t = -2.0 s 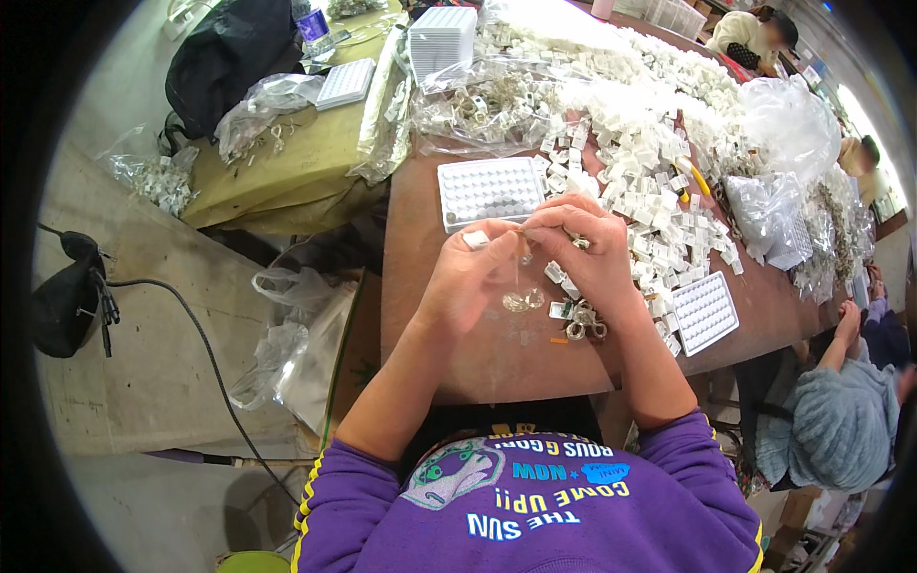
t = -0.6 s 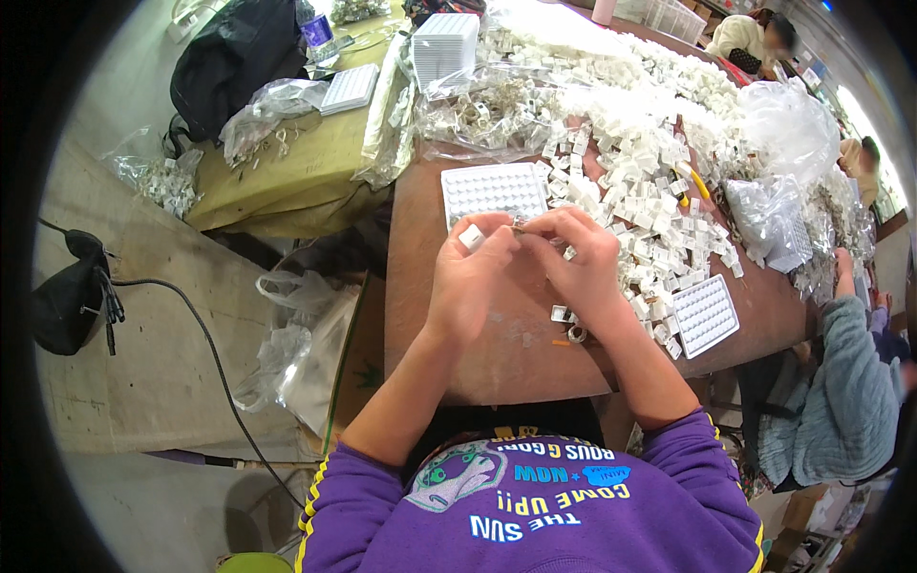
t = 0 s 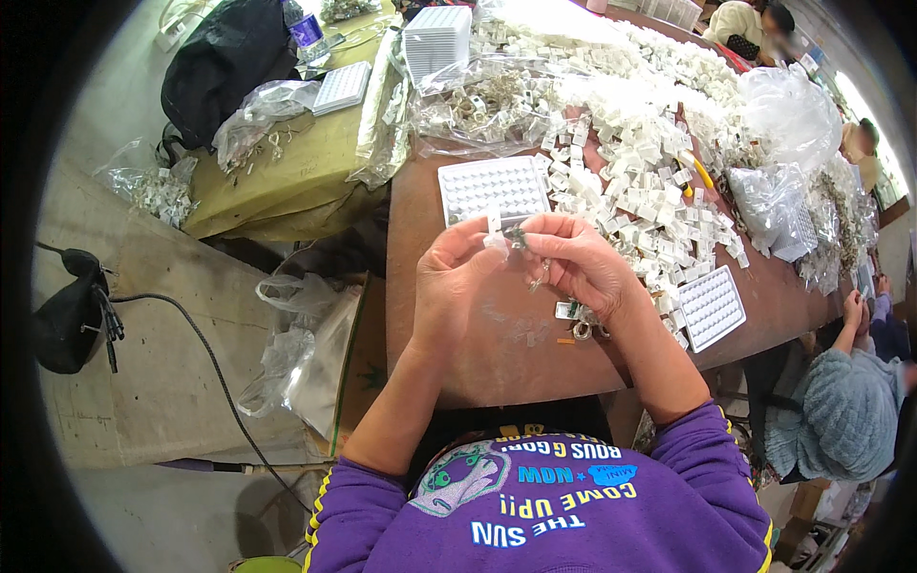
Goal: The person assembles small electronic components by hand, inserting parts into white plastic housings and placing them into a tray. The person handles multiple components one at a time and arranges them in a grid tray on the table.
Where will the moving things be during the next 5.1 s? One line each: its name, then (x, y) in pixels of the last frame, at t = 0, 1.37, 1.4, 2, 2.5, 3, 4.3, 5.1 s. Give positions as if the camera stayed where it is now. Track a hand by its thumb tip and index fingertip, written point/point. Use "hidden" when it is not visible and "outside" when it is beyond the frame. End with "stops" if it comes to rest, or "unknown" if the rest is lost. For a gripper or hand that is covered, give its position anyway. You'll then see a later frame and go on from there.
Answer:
white hinged plastic housing: (496, 232) (495, 232) (494, 232) (493, 239) (490, 238) (408, 219) (468, 218) (430, 214)
small circuit board with metal key clasp: (524, 255) (518, 263) (515, 263) (510, 269) (503, 260) (433, 261) (479, 264) (447, 258)
left hand: (496, 246)/(492, 223) (494, 255)/(484, 245) (490, 251)/(481, 242) (495, 251)/(480, 247) (482, 244)/(478, 245) (396, 229)/(402, 227) (454, 226)/(463, 219) (417, 226)/(426, 218)
right hand: (533, 234)/(520, 235) (508, 251)/(505, 258) (509, 252)/(506, 258) (516, 265)/(520, 265) (506, 270)/(514, 264) (481, 213)/(477, 202) (500, 208)/(497, 185) (554, 193)/(561, 187)

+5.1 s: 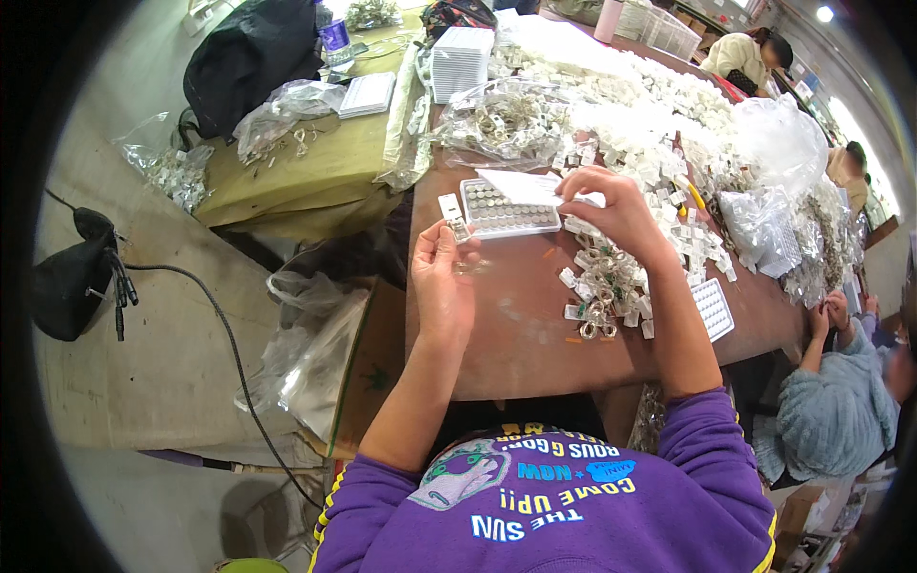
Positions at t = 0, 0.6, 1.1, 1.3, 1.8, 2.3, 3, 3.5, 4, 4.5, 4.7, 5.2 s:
white hinged plastic housing: (454, 218) (450, 220) (451, 219) (454, 219) (480, 212) (495, 206) (495, 206) (510, 207) (512, 206) (506, 208) (506, 209) (525, 212)
small circuit board with metal key clasp: (467, 259) (462, 258) (460, 259) (462, 259) (494, 254) (505, 256) (507, 251) (516, 251) (519, 255) (515, 251) (516, 252) (526, 261)
empty white grid tray: (521, 186) (713, 238) (711, 313) (710, 313) (703, 300) stops
left hand: (442, 227)/(450, 222) (435, 228)/(446, 225) (434, 227)/(448, 222) (439, 227)/(454, 223) (468, 215)/(475, 211) (484, 209)/(487, 204) (480, 210)/(487, 205) (496, 211)/(499, 204) (499, 212)/(503, 206) (493, 211)/(496, 206) (490, 211)/(497, 206) (515, 219)/(515, 212)
right hand: (568, 206)/(574, 201) (724, 266)/(730, 262) (719, 339)/(720, 338) (716, 335)/(716, 334) (704, 296)/(706, 283) (546, 178)/(543, 172) (523, 186)/(523, 182) (523, 207)/(524, 197) (530, 227)/(520, 210) (549, 180)/(543, 175) (545, 185)/(543, 182) (534, 212)/(537, 203)

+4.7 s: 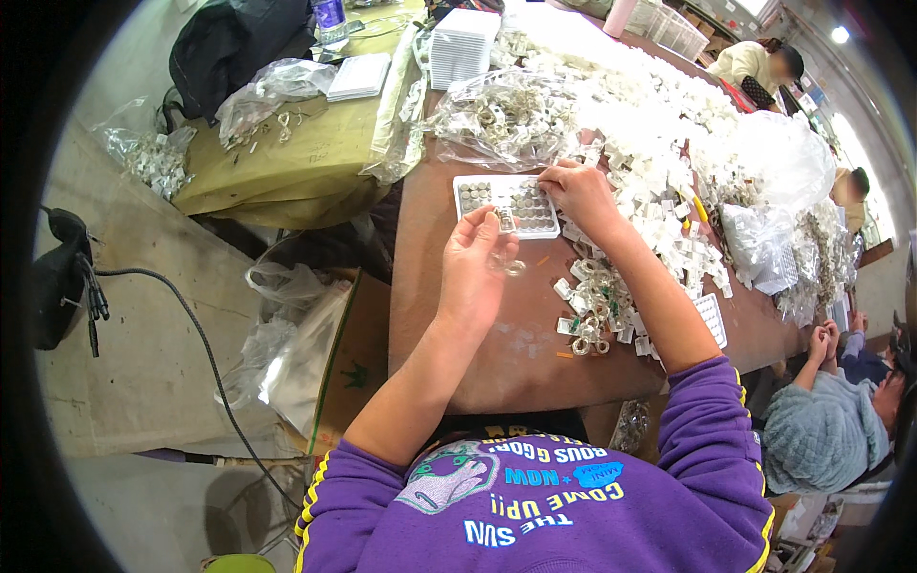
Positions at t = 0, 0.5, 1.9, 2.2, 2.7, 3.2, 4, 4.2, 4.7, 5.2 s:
white hinged plastic housing: (503, 212) (523, 218) (535, 223) (537, 226) (546, 244) (529, 249) (536, 250) (537, 242) (495, 214) (506, 217)
small circuit board with metal key clasp: (510, 259) (521, 270) (526, 279) (531, 284) (533, 298) (521, 275) (527, 279) (529, 271) (515, 262) (501, 253)
left hand: (485, 214)/(492, 209) (511, 225)/(511, 217) (520, 237)/(525, 227) (523, 243)/(528, 233) (529, 243)/(542, 234) (510, 239)/(535, 226) (527, 248)/(531, 242) (524, 238)/(532, 231) (483, 212)/(483, 201) (491, 214)/(490, 200)
right hand: (544, 185)/(542, 181) (534, 221)/(538, 211) (543, 248)/(544, 207) (542, 243)/(541, 197) (549, 238)/(554, 229) (530, 261)/(535, 237) (541, 260)/(540, 240) (539, 252)/(540, 230) (567, 241)/(561, 227) (565, 267)/(565, 262)

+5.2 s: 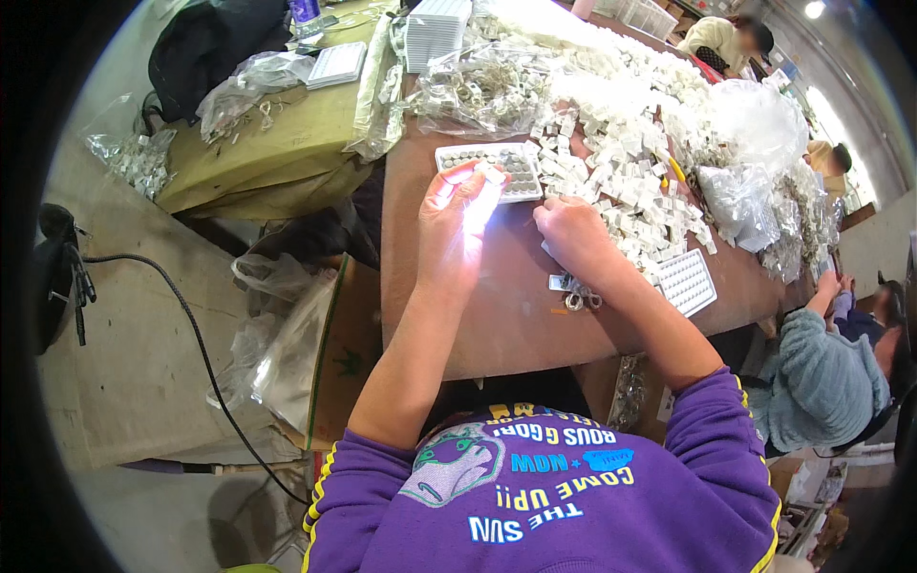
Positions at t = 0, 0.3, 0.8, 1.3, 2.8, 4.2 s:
white hinged plastic housing: (490, 176) (486, 179) (481, 190) (514, 205) (522, 212) (519, 212)
left hand: (476, 174)/(474, 162) (470, 178)/(471, 166) (462, 184)/(471, 175) (498, 195)/(509, 185) (512, 200)/(521, 194) (504, 199)/(512, 194)
right hand: (550, 229)/(549, 225) (538, 208)/(533, 206) (518, 212)/(513, 207) (538, 199)/(538, 198) (539, 206)/(543, 203) (531, 207)/(532, 202)

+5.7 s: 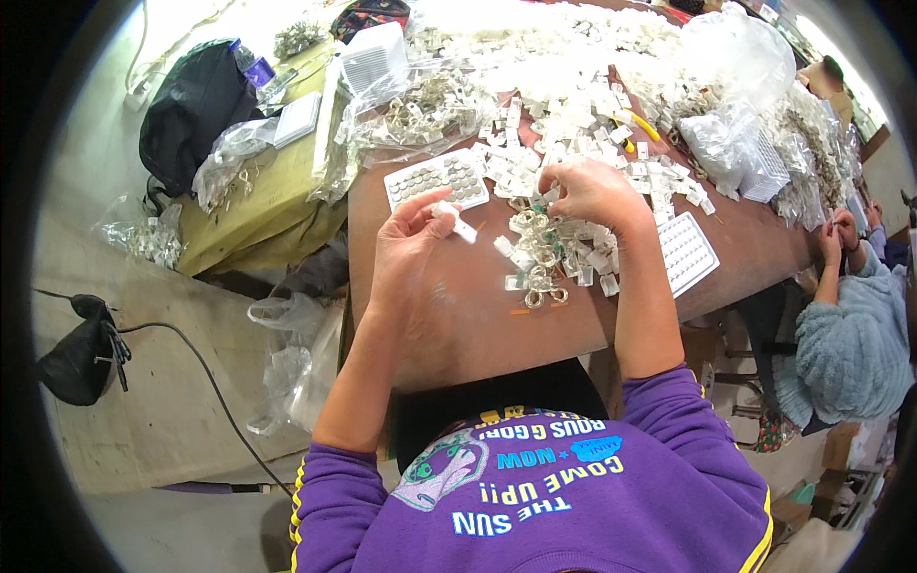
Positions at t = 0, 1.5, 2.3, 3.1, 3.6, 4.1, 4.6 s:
white hinged plastic housing: (456, 222) (401, 233) (420, 253) (428, 220) (440, 211) (457, 222) (431, 219)
small circuit board with metal key clasp: (542, 205) (457, 196) (473, 222) (480, 235) (479, 243) (484, 266) (472, 256)
left hand: (451, 215)/(447, 194) (422, 217)/(425, 206) (444, 228)/(435, 219) (437, 222)/(442, 206) (452, 234)/(435, 224) (462, 245)/(449, 234) (440, 229)/(426, 231)
right hand: (554, 210)/(550, 188) (488, 203)/(483, 200) (462, 226)/(462, 210) (469, 221)/(468, 213) (461, 231)/(461, 228) (466, 239)/(472, 236) (457, 241)/(462, 245)

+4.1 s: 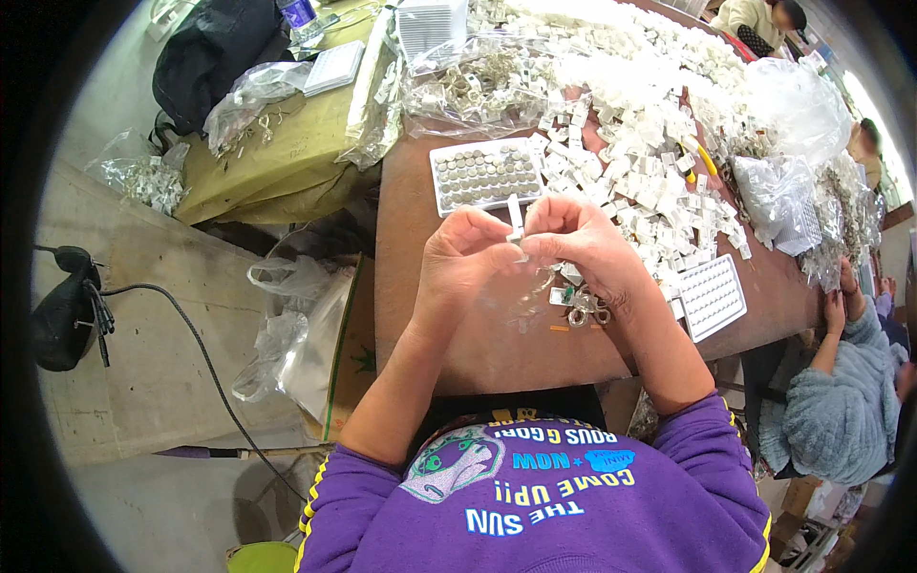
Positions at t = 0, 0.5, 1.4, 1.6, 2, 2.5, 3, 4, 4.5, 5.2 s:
white hinged plastic housing: (516, 223) (485, 213) (490, 216) (487, 213) (475, 204) (472, 196) (474, 194) (499, 199) (501, 203) (487, 198)
small circuit board with metal key clasp: (537, 278) (524, 263) (524, 266) (524, 266) (502, 246) (491, 253) (490, 247) (498, 255) (502, 263) (495, 254)
left hand: (515, 250)/(503, 234) (494, 227)/(478, 226) (495, 228)/(480, 228) (488, 224)/(479, 226) (467, 205)/(470, 207) (459, 202)/(465, 203) (461, 200)/(467, 196) (485, 210)/(489, 206) (480, 209)/(488, 207) (472, 205)/(480, 201)
right hand: (525, 246)/(530, 243) (511, 244)/(513, 247) (524, 237)/(528, 234) (520, 247)/(524, 245) (538, 208)/(538, 197) (519, 147)/(518, 139) (507, 144)/(502, 142) (509, 218)/(511, 214) (508, 228)/(496, 210) (531, 164)/(533, 158)

